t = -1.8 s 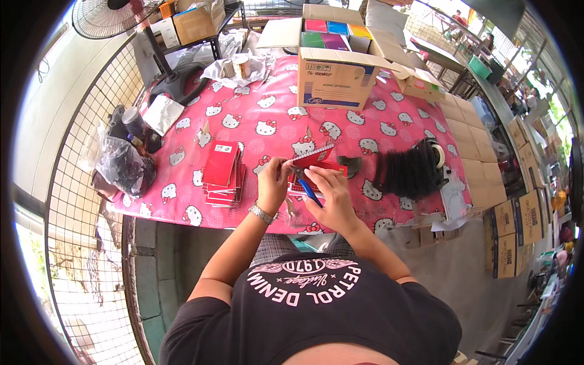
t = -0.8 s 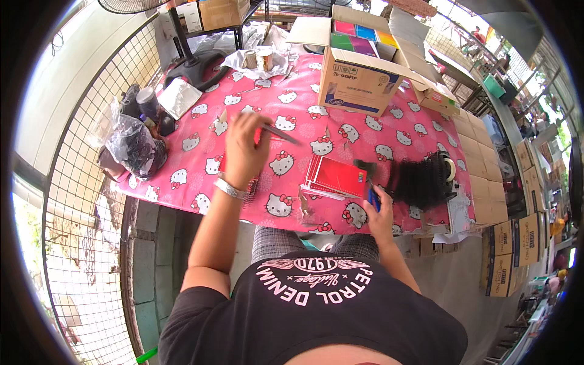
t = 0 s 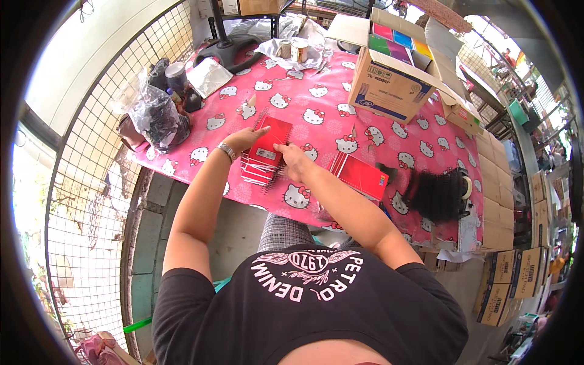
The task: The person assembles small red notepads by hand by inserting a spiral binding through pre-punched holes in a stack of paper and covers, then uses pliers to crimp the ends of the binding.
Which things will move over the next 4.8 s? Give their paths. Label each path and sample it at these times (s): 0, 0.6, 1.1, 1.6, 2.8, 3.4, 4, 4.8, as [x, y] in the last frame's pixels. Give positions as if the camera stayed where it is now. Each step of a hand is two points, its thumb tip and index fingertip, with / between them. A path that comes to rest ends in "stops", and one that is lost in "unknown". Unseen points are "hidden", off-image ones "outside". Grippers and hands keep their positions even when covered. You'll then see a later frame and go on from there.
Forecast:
red spiral notepad: [271, 140] [272, 137] [363, 115] hidden hidden hidden hidden hidden
stack of red spiral notepads: [267, 148] [267, 147] [364, 118] [386, 157] [384, 163] [375, 160] [370, 144] [209, 166]
left hand: [267, 125]/[262, 136] [274, 125]/[257, 133] [356, 111]/[350, 93] [387, 165]/[371, 124] [380, 180]/[366, 134] [376, 184]/[364, 148] [368, 159]/[362, 127] [209, 156]/[195, 156]
right hand: [274, 142]/[273, 144] [277, 143]/[269, 146] [359, 118]/[378, 93] [372, 176]/[408, 137] [366, 184]/[391, 151] [365, 187]/[385, 135] [365, 170]/[390, 125] [272, 168]/[280, 158]

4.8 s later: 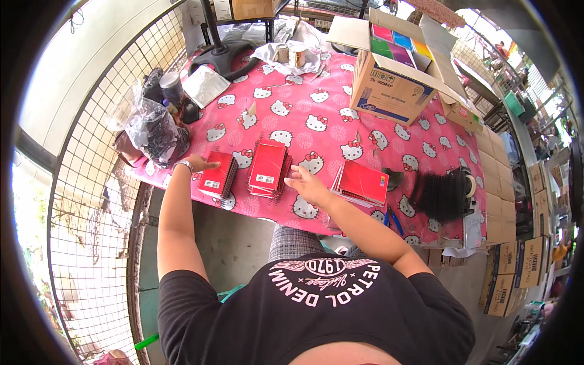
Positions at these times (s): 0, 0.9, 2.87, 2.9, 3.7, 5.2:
stack of red spiral notepads: [268, 169] [298, 176] [395, 174] [397, 175] [392, 150] [211, 165]
left hand: [219, 165]/[203, 164] [301, 166]/[287, 151] [388, 195]/[381, 150] [389, 196]/[381, 151] [383, 183]/[371, 131] [216, 149]/[212, 152]
right hand: [286, 178]/[293, 167] [302, 176]/[298, 169] [381, 195]/[410, 144] [387, 193]/[416, 142] [382, 185]/[405, 126] [228, 150]/[226, 155]

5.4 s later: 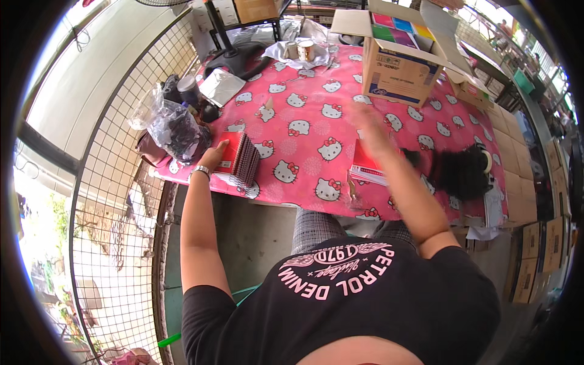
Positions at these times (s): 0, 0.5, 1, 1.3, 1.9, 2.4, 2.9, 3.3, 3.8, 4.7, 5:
dark gray-green pad: [412, 158] [412, 158] [412, 158] [412, 158] [412, 158] [412, 158] [412, 158] [412, 158] [411, 156] [409, 151] [404, 142]
red spiral notepad: [366, 157] [366, 157] [366, 157] [366, 157] [366, 157] [369, 161] [379, 155] [378, 163] [372, 159] stops
black spiral binding coil: hidden hidden hidden hidden hidden [421, 150] [396, 145] [387, 152] [385, 160] [386, 163] [385, 157]
left hand: [227, 138]/[225, 151] [237, 171]/[223, 180] [231, 172]/[219, 184] [242, 183]/[226, 188] [267, 197]/[261, 204] [370, 182]/[382, 173] [382, 150]/[384, 144] [382, 154]/[386, 146] [379, 161]/[384, 153] [378, 163]/[377, 146] [368, 154]/[369, 142]
right hand: [355, 110]/[346, 106] [424, 159]/[425, 160] [421, 160]/[427, 157] [429, 162]/[432, 158] [436, 160]/[440, 154] [425, 157]/[424, 149] [401, 152]/[402, 144] [393, 164]/[394, 151] [398, 151]/[403, 136] [406, 160]/[391, 145] [401, 155]/[386, 141]

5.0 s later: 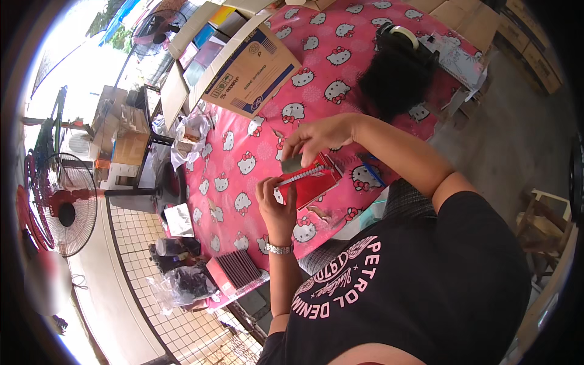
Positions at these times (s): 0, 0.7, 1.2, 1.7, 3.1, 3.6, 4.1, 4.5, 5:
blue-handled pliers: [370, 167] [370, 167] [364, 166] [345, 188] [295, 200] [296, 196] [287, 206] [297, 196] [365, 165]
dark gray-green pad: [293, 164] [284, 174] [328, 128] stops
red spiral notepad: [302, 178] [299, 180] [300, 175] [298, 174] [274, 170] [275, 166] [263, 183] [250, 202] [263, 233]
black spiral binding coil: [308, 171] [303, 174] [293, 162] [288, 166] [270, 160] [270, 160] [274, 163] [245, 189] hidden
left hand: [293, 187]/[281, 179] [290, 185]/[278, 179] [280, 185]/[270, 180] [281, 184]/[273, 181] [277, 183]/[275, 187] [276, 186]/[273, 188] [274, 192]/[269, 188] [252, 216]/[249, 217] [292, 208]/[282, 204]
right hand: [309, 171]/[287, 168] [297, 175]/[281, 172] [365, 171]/[363, 145] [351, 188]/[339, 163] [308, 204]/[291, 183] [306, 203]/[288, 182] [302, 210]/[284, 191] [305, 200]/[299, 184] [353, 111]/[355, 106]

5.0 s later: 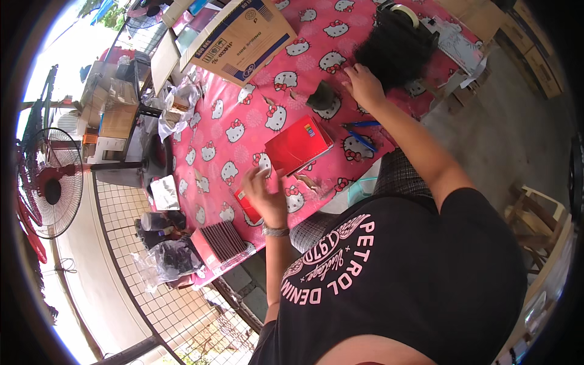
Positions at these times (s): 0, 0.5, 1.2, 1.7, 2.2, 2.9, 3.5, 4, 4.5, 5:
blue-handled pliers: [359, 132] [359, 132] [359, 132] [359, 132] [359, 132] [359, 132] [359, 132] [359, 132] [356, 141] [282, 167]
dark gray-green pad: [322, 97] [322, 97] [322, 97] [322, 97] [316, 101] [294, 127] [280, 128] [286, 111] [325, 95] [325, 95]
red spiral notepad: [297, 146] [297, 142] [301, 141] [303, 137] [302, 138] [293, 145] [290, 142] [288, 138] [287, 137] [286, 133]
black spiral binding coil: hidden hidden [301, 131] [303, 131] [306, 139] [298, 139] [295, 136] [289, 135] [276, 126] [278, 129]
left hand: [280, 177]/[269, 173] [289, 157]/[291, 143] [296, 140]/[289, 135] [305, 142]/[297, 128] [300, 143]/[294, 133] [284, 148]/[272, 142] [282, 148]/[269, 140] [276, 144]/[266, 138] [263, 146]/[262, 144] [268, 158]/[262, 150]
right hand: [346, 83]/[348, 77] [323, 114]/[309, 109] [320, 117]/[304, 121] [315, 137]/[303, 116] [317, 108]/[315, 92] [307, 124]/[288, 121] [291, 127]/[272, 126] [297, 118]/[285, 111] [362, 148]/[359, 123] [296, 178]/[286, 155]

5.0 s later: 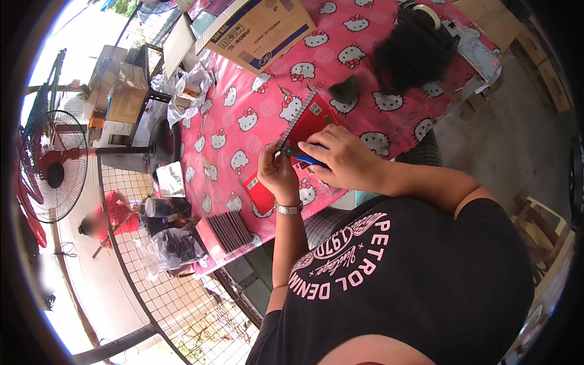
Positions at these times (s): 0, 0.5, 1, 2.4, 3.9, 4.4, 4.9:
blue-handled pliers: [305, 158] [372, 124] [376, 130] stops
dark gray-green pad: [345, 89] [345, 89] [345, 89] [345, 89] [329, 110] [316, 107] [307, 112]
red spiral notepad: [306, 123] [245, 187] [265, 181] stops
black spiral binding coil: [296, 119] [245, 186] hidden hidden hidden hidden hidden
black spiral binding coil: hidden hidden hidden [315, 123] [334, 127] [320, 126] [320, 125]
left hand: [283, 148]/[278, 139] [231, 186]/[234, 177] [328, 152]/[326, 139] [311, 127]/[306, 121] [317, 135]/[306, 126] [298, 139]/[286, 131] [300, 136]/[290, 127]
right hand: [312, 171]/[304, 146] [366, 131]/[365, 114] [369, 65]/[369, 62] [324, 124]/[320, 119] [338, 116]/[321, 115] [324, 113]/[303, 116] [318, 119]/[298, 118]

